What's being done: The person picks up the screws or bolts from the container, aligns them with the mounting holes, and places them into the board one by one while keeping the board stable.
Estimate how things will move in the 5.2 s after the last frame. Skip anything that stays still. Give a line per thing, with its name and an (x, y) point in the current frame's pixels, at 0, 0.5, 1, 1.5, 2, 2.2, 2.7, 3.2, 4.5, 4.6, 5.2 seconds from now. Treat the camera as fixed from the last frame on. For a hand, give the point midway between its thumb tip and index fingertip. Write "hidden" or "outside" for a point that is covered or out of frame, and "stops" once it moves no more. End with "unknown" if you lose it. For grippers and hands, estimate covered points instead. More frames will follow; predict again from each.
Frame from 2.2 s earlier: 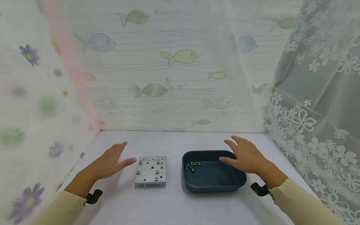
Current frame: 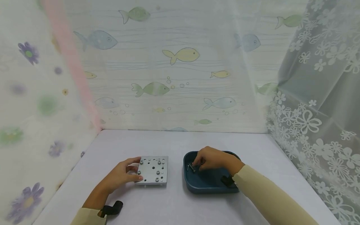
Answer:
large silver bolt: (192, 167) (192, 167) (192, 168) (192, 167) (190, 164) (188, 160) (181, 155) (169, 155) (153, 165) stops
right hand: (195, 169) (193, 171) (191, 172) (190, 168) (187, 162) (186, 158) (179, 154) (167, 154) (151, 163) (151, 163) (151, 167)

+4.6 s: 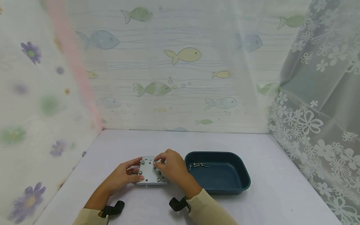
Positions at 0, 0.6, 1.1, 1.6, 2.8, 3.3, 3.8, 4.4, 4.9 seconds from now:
right hand: (152, 162) (152, 166) (152, 165) (158, 156) (198, 160) (201, 165) (201, 167) (201, 167) (200, 161)

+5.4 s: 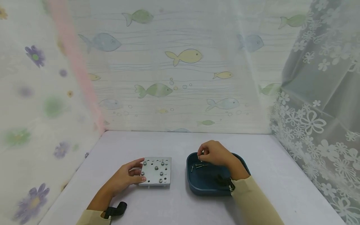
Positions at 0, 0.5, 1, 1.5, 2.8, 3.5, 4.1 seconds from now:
small thin silver screw: (200, 160) (192, 158) (180, 165) (171, 170) (151, 163) stops
right hand: (197, 157) (189, 155) (177, 162) (169, 167) (149, 159) (150, 161) (152, 160)

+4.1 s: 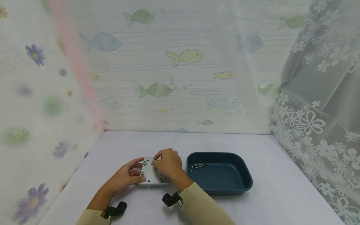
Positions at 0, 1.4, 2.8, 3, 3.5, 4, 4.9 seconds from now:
medium silver bolt: (198, 165) (198, 165) (198, 167) (198, 167) (198, 168) (196, 162) (180, 162)
right hand: (152, 160) (189, 158) (196, 169) (196, 169) (196, 169) (193, 160) (178, 160)

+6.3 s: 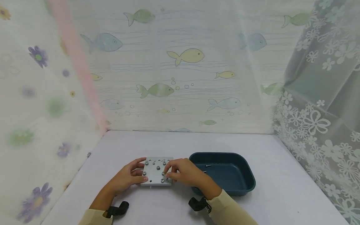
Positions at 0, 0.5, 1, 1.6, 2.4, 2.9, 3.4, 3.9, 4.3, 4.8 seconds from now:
right hand: (163, 174) (164, 177) (165, 178) (169, 170) (189, 161) (197, 168) (198, 174) (199, 173) (200, 174) (198, 168)

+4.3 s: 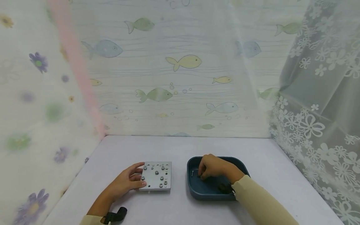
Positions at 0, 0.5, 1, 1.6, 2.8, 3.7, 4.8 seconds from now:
medium silver bolt: (200, 176) (200, 171) (195, 166) (179, 165) (149, 181) (148, 183) (150, 184)
right hand: (198, 178) (197, 172) (191, 165) (177, 164) (147, 179) (146, 184) (148, 184)

